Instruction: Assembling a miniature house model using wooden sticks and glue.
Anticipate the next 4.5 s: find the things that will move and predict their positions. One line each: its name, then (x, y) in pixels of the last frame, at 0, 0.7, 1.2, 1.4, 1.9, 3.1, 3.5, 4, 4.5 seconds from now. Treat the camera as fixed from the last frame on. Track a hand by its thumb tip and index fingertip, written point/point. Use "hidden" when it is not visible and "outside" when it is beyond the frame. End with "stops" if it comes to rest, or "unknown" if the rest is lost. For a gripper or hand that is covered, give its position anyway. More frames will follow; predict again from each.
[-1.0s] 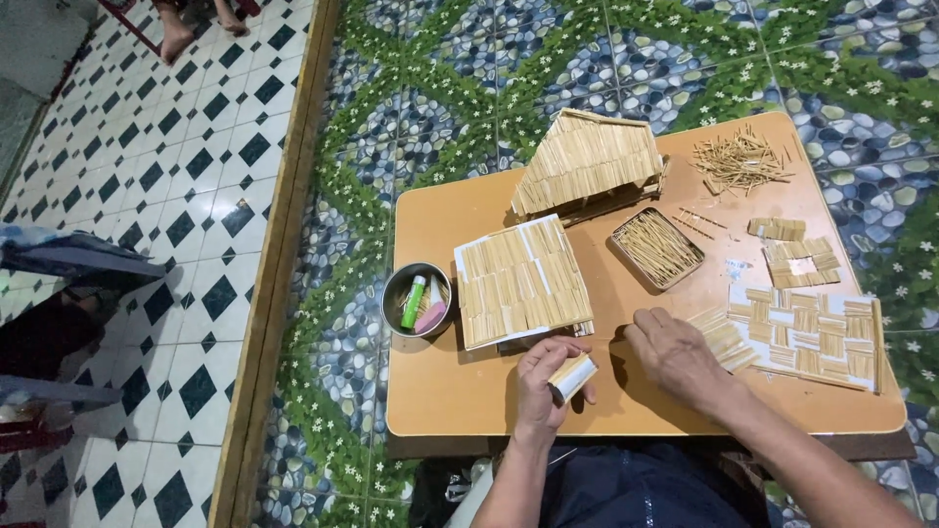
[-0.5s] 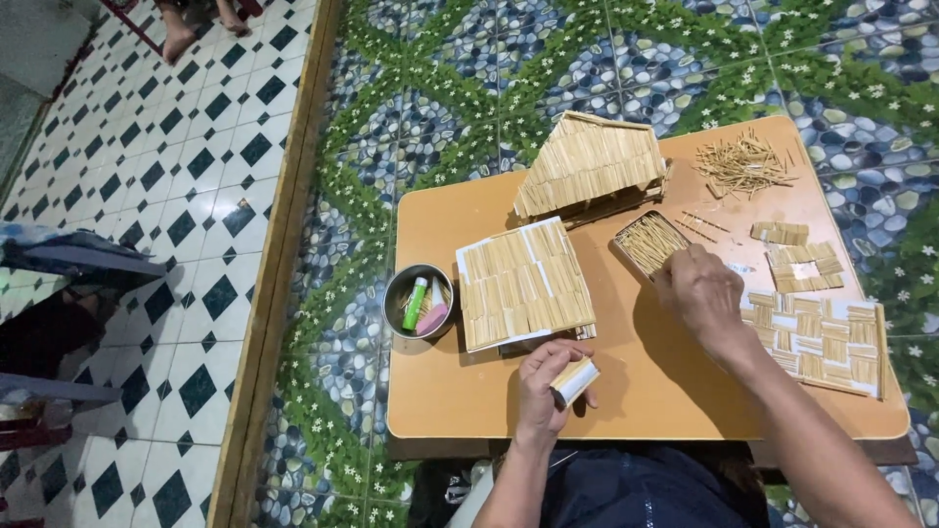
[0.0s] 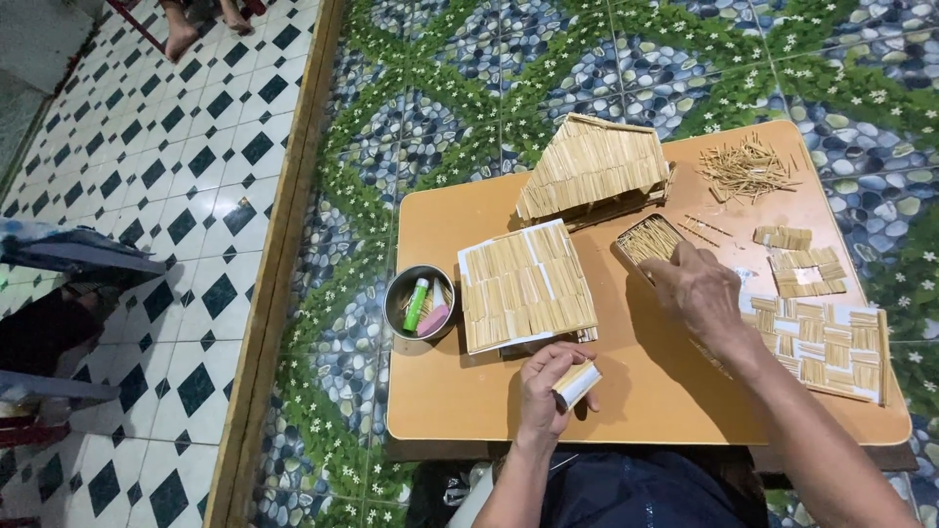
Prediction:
right hand: (664, 275)/(644, 268) (673, 258)/(653, 248) (694, 265)/(669, 249) (705, 273)/(650, 259) (697, 263)/(666, 246) (703, 279)/(642, 254) (695, 292)/(641, 269) (675, 277)/(631, 255) (679, 284)/(630, 257)

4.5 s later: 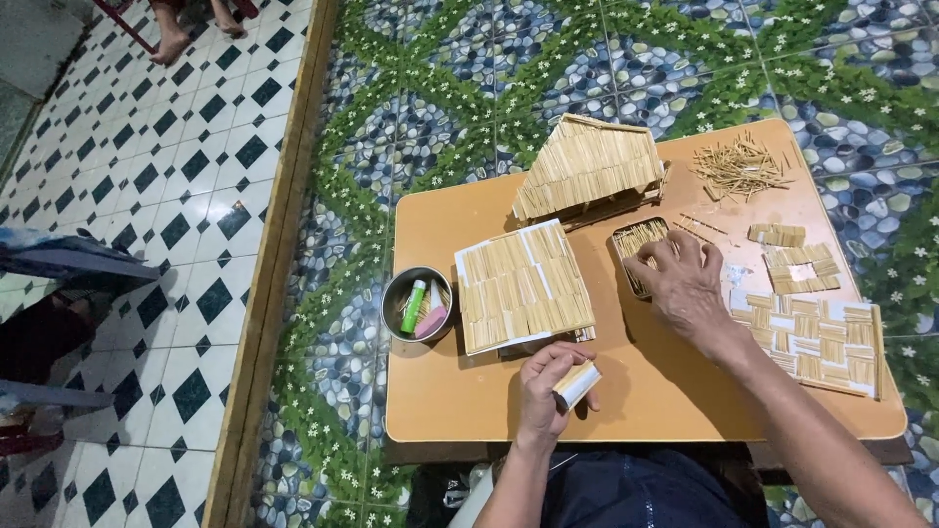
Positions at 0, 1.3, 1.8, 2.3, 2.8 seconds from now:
right hand: (674, 283)/(626, 257) (657, 263)/(646, 241) (636, 270)/(627, 256) (691, 253)/(678, 240) (677, 272)/(632, 260)

